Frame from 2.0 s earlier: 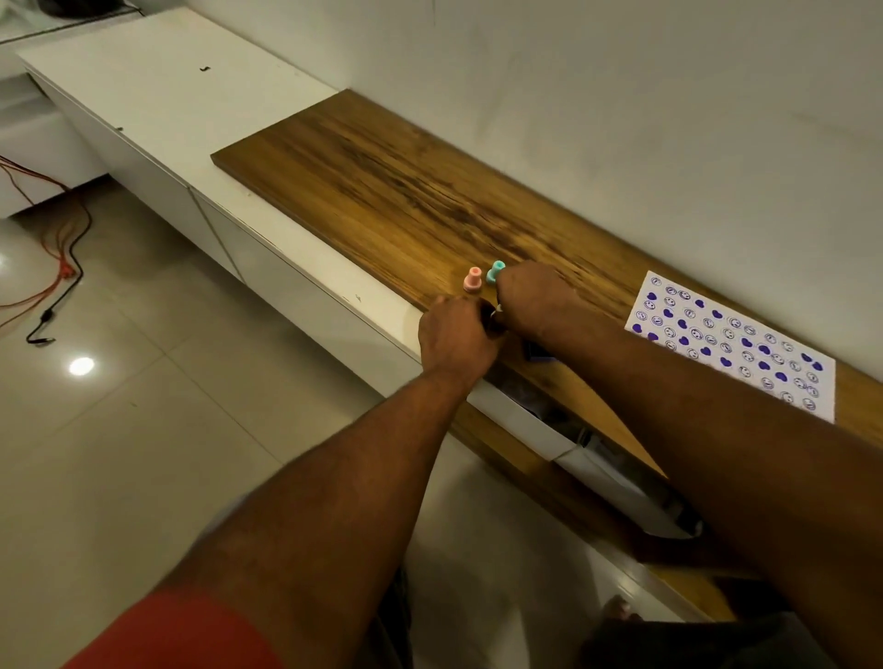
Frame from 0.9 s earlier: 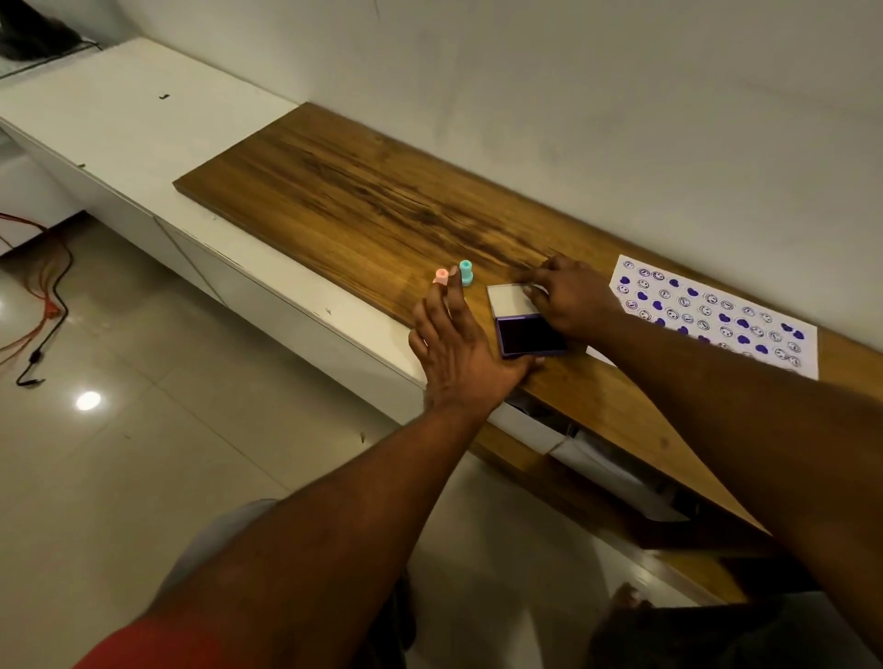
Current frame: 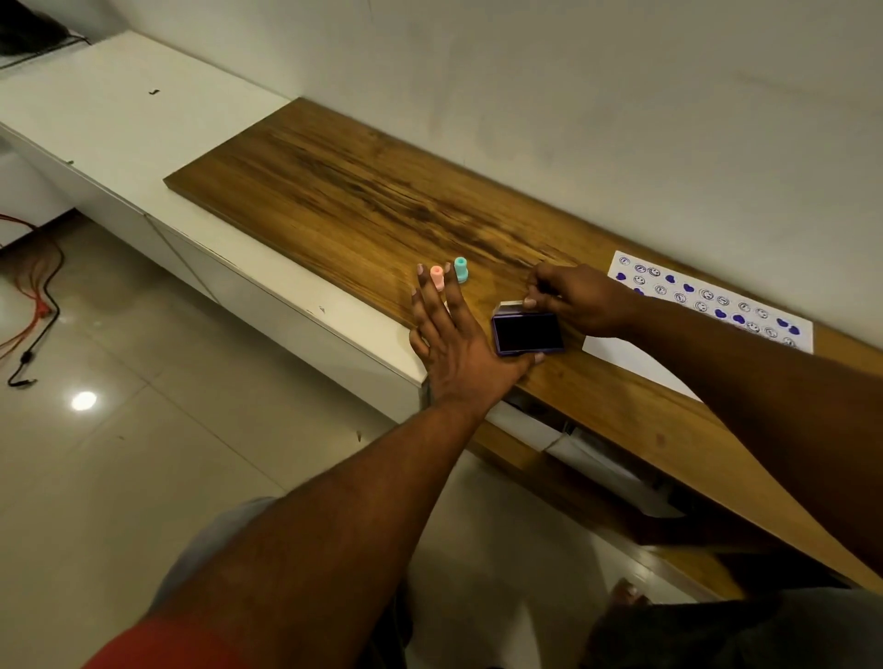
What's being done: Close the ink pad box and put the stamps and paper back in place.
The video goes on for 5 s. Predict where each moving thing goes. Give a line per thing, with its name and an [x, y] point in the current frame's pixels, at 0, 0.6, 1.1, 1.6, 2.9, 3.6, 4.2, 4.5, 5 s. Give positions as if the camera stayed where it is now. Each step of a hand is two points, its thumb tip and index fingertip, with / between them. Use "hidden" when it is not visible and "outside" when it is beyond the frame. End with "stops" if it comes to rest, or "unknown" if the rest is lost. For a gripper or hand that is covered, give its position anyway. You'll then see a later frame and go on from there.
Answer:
ink pad box with white lid: [527, 330] [529, 331] [528, 336] [527, 334] [525, 337] [527, 339] [524, 325] [535, 303] [569, 250]
left hand: [546, 346]/[439, 271] [547, 349]/[435, 273] [542, 358]/[422, 266] [539, 359]/[422, 264] [532, 367]/[492, 301] [529, 369]/[499, 317] [516, 356]/[491, 323] [539, 362]/[499, 315] [552, 319]/[504, 249]
right hand: [527, 303]/[533, 304] [526, 348]/[524, 303] [520, 355]/[517, 309] [521, 352]/[515, 306] [516, 355]/[511, 312] [522, 355]/[524, 298] [496, 337]/[548, 296] [519, 332]/[548, 276] [549, 282]/[576, 228]

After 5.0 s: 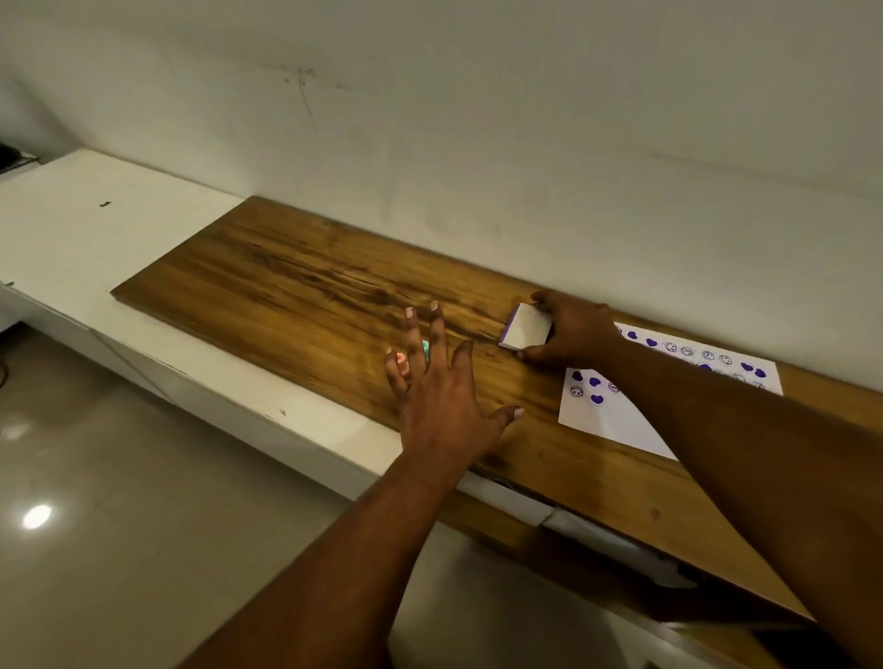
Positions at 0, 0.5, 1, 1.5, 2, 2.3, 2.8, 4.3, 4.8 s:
teal stamp: [426, 349] [426, 349] [426, 351] [425, 352] [451, 307] [497, 288] stops
cream stamp: [420, 391] [420, 391] [420, 391] [420, 391] [420, 391] [420, 391] [420, 391] [484, 306] [494, 297]
left hand: [522, 400]/[463, 332] [528, 391]/[463, 322] [522, 374]/[458, 316] [412, 350]/[362, 343] [384, 328]/[360, 343] [384, 329]/[362, 345] [385, 332]/[366, 348] [394, 368]/[389, 350] [393, 367]/[391, 351]
right hand: [515, 356]/[533, 298] [519, 350]/[540, 289] [509, 337]/[539, 270] [432, 362]/[417, 329] [444, 314]/[454, 303] [494, 293]/[504, 286] [499, 292]/[511, 281] [482, 308]/[495, 308] [482, 299]/[504, 294]

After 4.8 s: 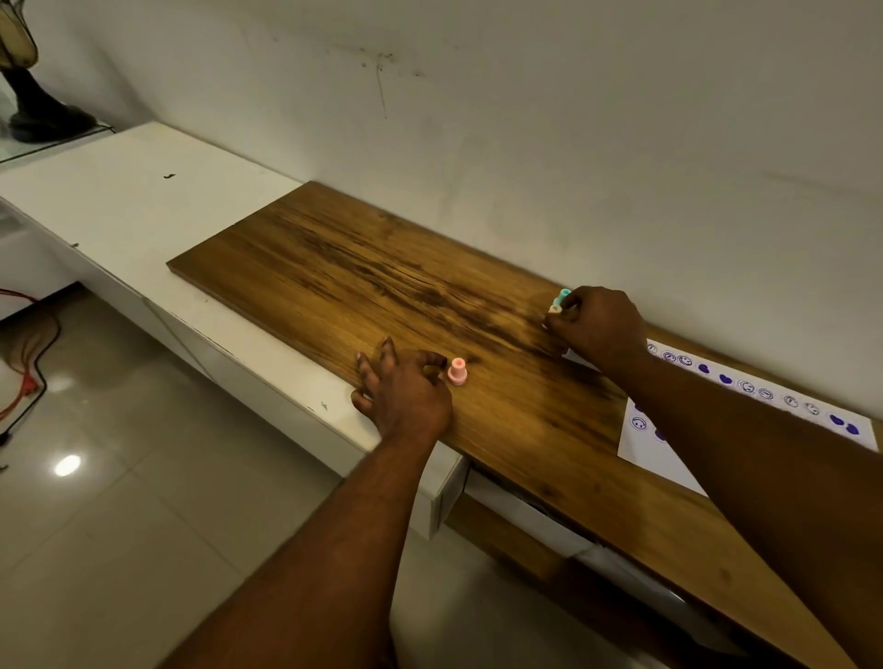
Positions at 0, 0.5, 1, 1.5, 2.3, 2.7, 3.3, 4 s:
pink stamp: [457, 371] [457, 371] [545, 334] stops
left hand: [443, 373]/[443, 356] [441, 375]/[444, 358] [437, 377]/[447, 357] [439, 379]/[446, 356] [681, 489]/[662, 445] [678, 491]/[649, 448] [681, 473]/[659, 433] [683, 437]/[658, 408]
right hand: [544, 312]/[566, 308] [448, 381]/[460, 357] [544, 332]/[555, 344] [537, 333]/[556, 336] [840, 537]/[857, 503] [839, 557]/[848, 501] [835, 515]/[855, 486] [774, 475]/[808, 446]

